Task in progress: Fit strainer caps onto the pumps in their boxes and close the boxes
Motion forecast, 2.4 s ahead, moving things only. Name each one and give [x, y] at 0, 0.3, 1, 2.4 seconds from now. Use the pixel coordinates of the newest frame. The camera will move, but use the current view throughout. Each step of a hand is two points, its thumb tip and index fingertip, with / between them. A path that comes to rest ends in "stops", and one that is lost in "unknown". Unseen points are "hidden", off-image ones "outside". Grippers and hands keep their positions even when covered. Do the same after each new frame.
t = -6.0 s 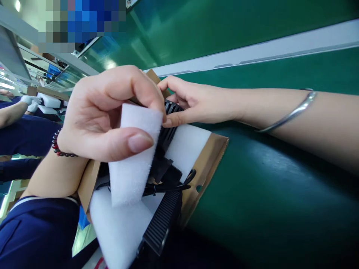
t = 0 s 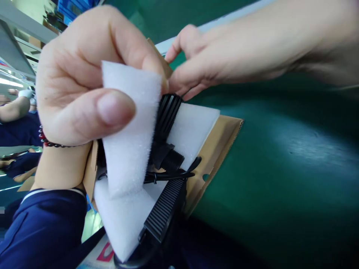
brown cardboard box: [157, 161] [144, 148] [135, 148] [118, 140]
black pump with white foam pads: hidden [133, 164] [149, 164] [133, 155]
black ribbed power adapter: [165, 209] [167, 205] [173, 196] hidden
right hand: [161, 80]/[164, 81] [147, 96]/[158, 69] [149, 110]/[169, 66] [145, 173]/[112, 125]

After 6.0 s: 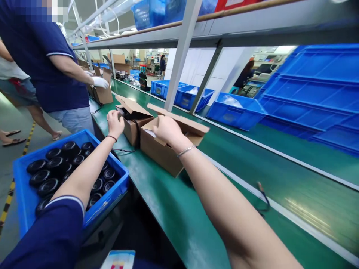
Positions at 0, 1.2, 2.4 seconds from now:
brown cardboard box: [134, 126] [151, 110] [151, 110]
black pump with white foam pads: [130, 116] [170, 126] [170, 126]
brown cardboard box: [168, 146] [249, 230] hidden
right hand: [154, 126]/[156, 124] outside/[271, 247] unknown

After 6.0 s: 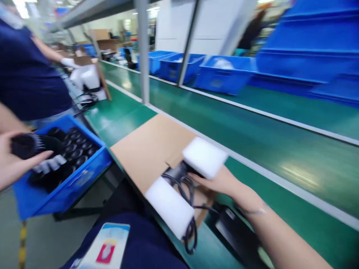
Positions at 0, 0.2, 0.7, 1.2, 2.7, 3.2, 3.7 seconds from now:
brown cardboard box: [163, 164] [156, 161] [140, 162] [129, 160] [159, 159] [125, 168] [129, 171]
black pump with white foam pads: [178, 178] [173, 172] [152, 172] [137, 174] [168, 177] [131, 184] [137, 171]
black slotted strainer cap: hidden [174, 109] [215, 129] [234, 127] hidden [222, 143] [213, 146]
right hand: [192, 177]/[187, 162] [194, 174]/[191, 154] [202, 186]/[200, 171] [215, 158]/[207, 153] unknown

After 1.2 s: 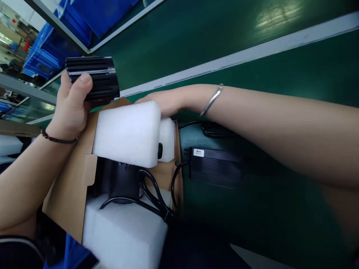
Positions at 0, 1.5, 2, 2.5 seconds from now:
brown cardboard box: [107, 179] [133, 148] [105, 191] [108, 192]
black pump with white foam pads: [123, 182] [151, 154] [118, 199] [111, 186]
black slotted strainer cap: [94, 78] hidden [127, 97] [119, 112]

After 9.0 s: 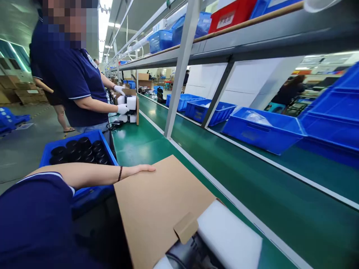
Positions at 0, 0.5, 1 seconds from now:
brown cardboard box: [168, 213] [168, 203] [154, 192]
left hand: [155, 170]/[156, 182] [142, 168]/[157, 183] [117, 191]/[136, 165]

